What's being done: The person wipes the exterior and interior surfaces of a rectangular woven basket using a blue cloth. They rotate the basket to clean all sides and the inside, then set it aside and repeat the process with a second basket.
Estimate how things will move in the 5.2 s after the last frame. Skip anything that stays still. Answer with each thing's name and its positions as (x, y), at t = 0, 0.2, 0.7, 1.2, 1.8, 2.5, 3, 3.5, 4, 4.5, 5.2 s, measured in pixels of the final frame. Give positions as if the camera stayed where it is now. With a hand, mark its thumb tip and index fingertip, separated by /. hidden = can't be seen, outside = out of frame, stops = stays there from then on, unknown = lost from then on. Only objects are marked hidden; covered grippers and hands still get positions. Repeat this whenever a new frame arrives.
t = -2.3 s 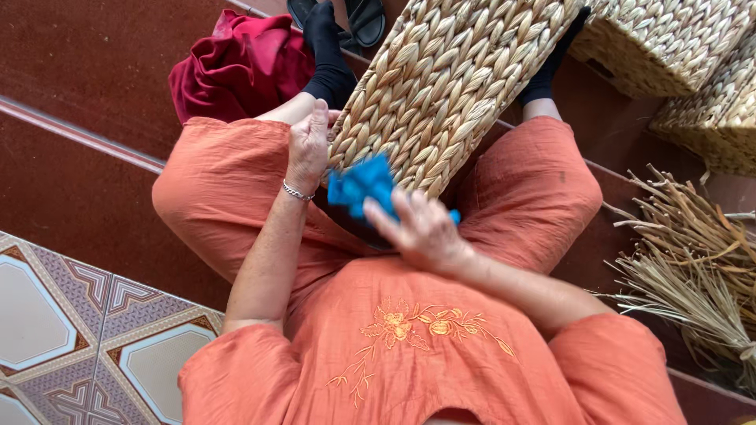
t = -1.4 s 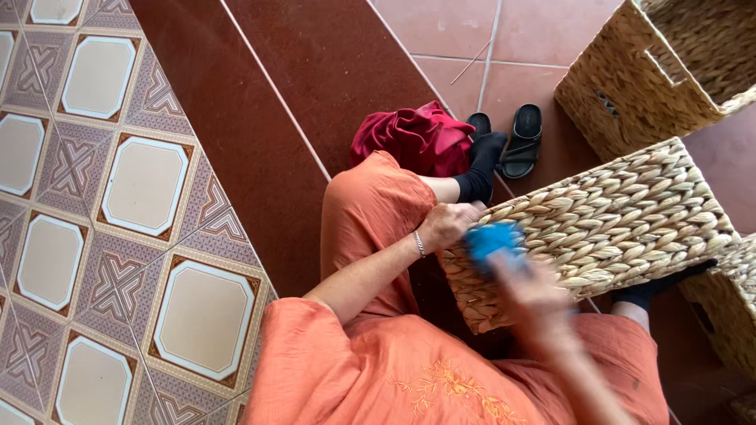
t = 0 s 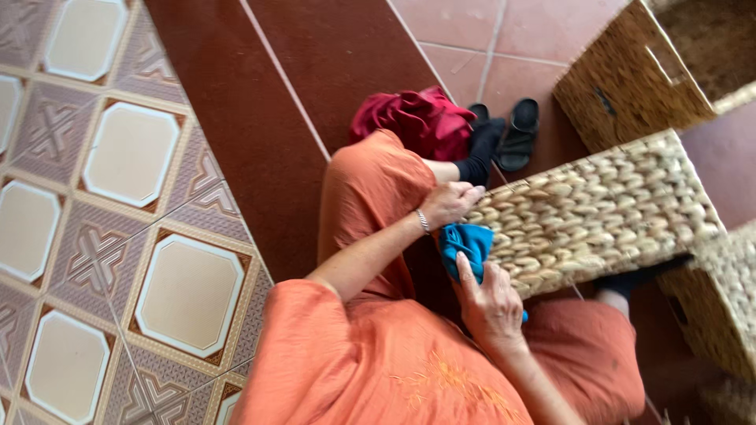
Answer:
rectangular woven basket: (585, 218) (587, 225) (555, 253) (537, 263) (528, 257) (532, 261) (542, 258) (516, 257) (519, 262) (543, 256) (545, 259)
blue cloth: (467, 249) (542, 232) (468, 279) (535, 276) (621, 272) (523, 287) (456, 297) (627, 268) (533, 276) (450, 283) (477, 294)
left hand: (483, 190)/(473, 202) (479, 205)/(467, 215) (466, 216)/(453, 227) (464, 221)/(454, 230) (448, 221)/(444, 232) (449, 225)/(440, 244) (444, 223)/(441, 241) (440, 218)/(430, 240) (438, 226)/(441, 241) (437, 218)/(436, 243) (445, 227)/(437, 246)
right hand: (477, 276)/(474, 252) (557, 267)/(553, 241) (478, 317)/(477, 289) unknown

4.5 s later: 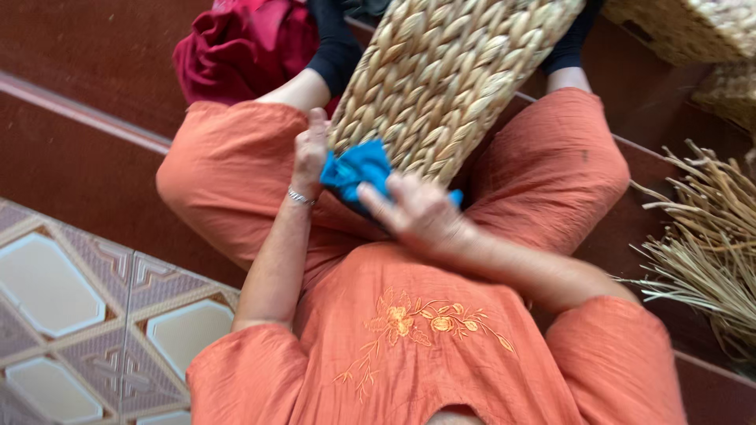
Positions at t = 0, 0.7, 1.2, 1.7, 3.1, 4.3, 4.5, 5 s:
rectangular woven basket: (446, 65) (450, 66) (436, 71) (454, 62) (542, 100) (575, 44) (581, 40) (573, 32)
blue cloth: (359, 175) (387, 167) (564, 19) (474, 152) outside (493, 174) (552, 24) (626, 81)
left hand: (316, 112)/(340, 136) (331, 116)/(343, 139) (326, 102)/(340, 116) outside (482, 132)/(489, 130) (450, 73)/(477, 79) (471, 85)/(496, 72) (451, 78)/(466, 70)
right hand: (381, 202)/(380, 196) (406, 197)/(386, 173) outside (474, 161)/(494, 137) (671, 51)/(693, 8) (499, 224)/(488, 209) (567, 70)/(562, 41) (600, 146)/(610, 112)

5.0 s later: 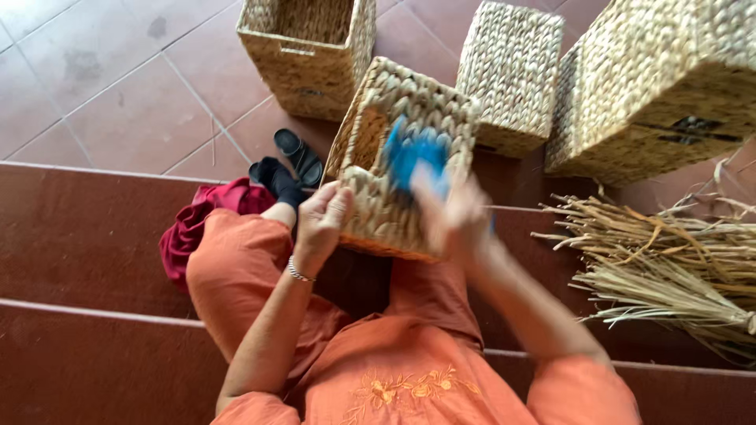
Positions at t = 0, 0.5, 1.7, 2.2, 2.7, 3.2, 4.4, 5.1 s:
rectangular woven basket: (402, 153) (399, 168) (385, 134) (385, 142) (377, 159) (382, 138) (335, 149) (265, 193)
blue cloth: (417, 159) (461, 77) (356, 189) (380, 113) (406, 37) (357, 158) (431, 108) (396, 218)
left hand: (347, 193)/(356, 188) (361, 210)/(367, 217) (315, 169)/(327, 177) (324, 170)/(335, 171) (348, 182)/(356, 195) (313, 177)/(327, 182) (282, 194)/(296, 196) (160, 266)/(143, 240)
right hand: (430, 194)/(418, 174) (458, 83)/(474, 53) (392, 212)/(371, 191) (389, 148)/(383, 123) (396, 55)/(411, 23) (384, 173)/(367, 159) (429, 107)/(431, 95) (387, 201)/(392, 197)

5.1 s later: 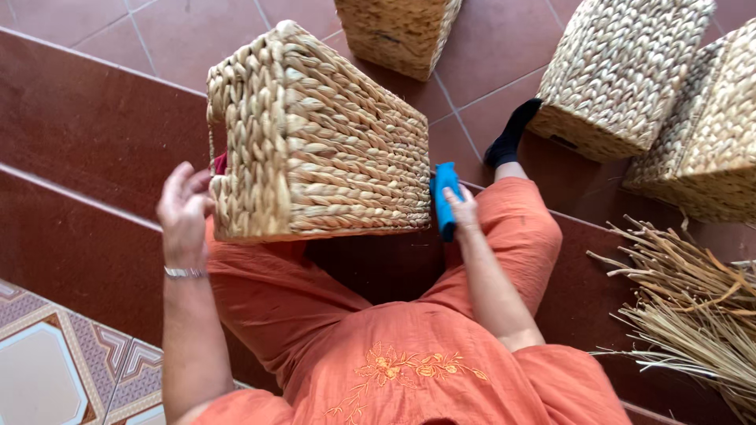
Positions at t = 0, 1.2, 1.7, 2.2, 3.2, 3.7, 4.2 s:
rectangular woven basket: (317, 144) (412, 170) (419, 172) (422, 172) (413, 180) (434, 171) (431, 184)
blue cloth: (445, 198) (457, 164) (461, 139) (407, 135) (539, 153) (552, 196) (512, 118)
left hand: (203, 201)/(190, 169) (304, 171)/(326, 161) (316, 175)/(327, 176) (328, 182)/(322, 170) (300, 164)/(335, 157) (327, 208)/(309, 191) (325, 184)/(335, 197)
right hand: (442, 179)/(447, 174) (452, 183)/(474, 152) (460, 154)/(470, 126) (398, 153)/(408, 131) (538, 138)/(537, 133) (563, 168)/(567, 161) (492, 145)/(520, 109)

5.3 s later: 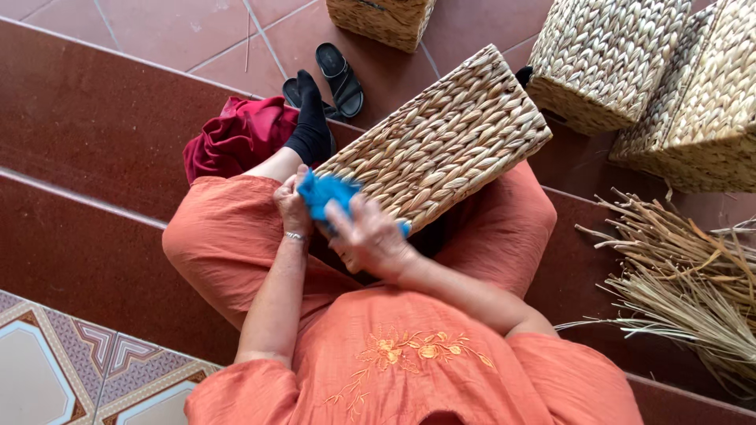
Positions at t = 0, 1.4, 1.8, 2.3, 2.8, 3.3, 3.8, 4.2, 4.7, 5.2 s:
blue cloth: (331, 197) (448, 101) (370, 185) (384, 157) (507, 72) (341, 222) (480, 124) stops
left hand: (301, 169)/(312, 185) (306, 171)/(318, 182) (306, 173)/(318, 187) (301, 169)/(314, 182) (309, 165)/(320, 180) (308, 175)/(310, 176) (486, 350)/(511, 359) outside outside (553, 422)/outside
right hand: (344, 233)/(338, 202) (440, 127)/(451, 92) (393, 202)/(374, 184) (394, 194)/(404, 178) (497, 98)/(519, 73) (365, 239)/(346, 225) (471, 154)/(490, 121) (471, 151)/(492, 119) stops

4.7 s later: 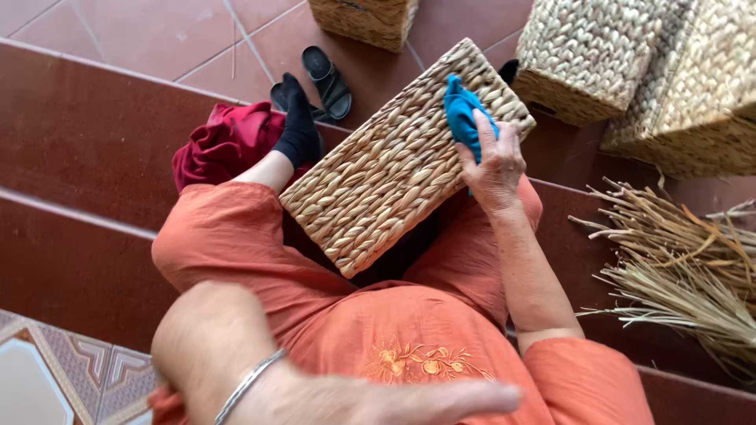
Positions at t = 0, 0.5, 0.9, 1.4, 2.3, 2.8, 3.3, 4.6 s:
rectangular woven basket: (406, 156) (406, 156) (417, 152) (417, 156) (414, 157) (417, 155) (413, 159) (419, 145)
blue cloth: (467, 116) (468, 113) (377, 169) (490, 57) (508, 83) (326, 207) (417, 115) (570, 108)
left hand: outside (536, 412)/outside (314, 159)/(312, 158) (322, 166)/(323, 179) (317, 165)/(318, 186) (297, 159)/(316, 176) (302, 161)/(315, 177) (394, 85)/(383, 111)
right hand: (458, 147)/(476, 113) (461, 144)/(478, 110) (392, 197)/(375, 180) (485, 79)/(500, 53) (493, 110)/(518, 75) (357, 217)/(336, 205) (422, 150)/(419, 123) (588, 115)/(584, 95)

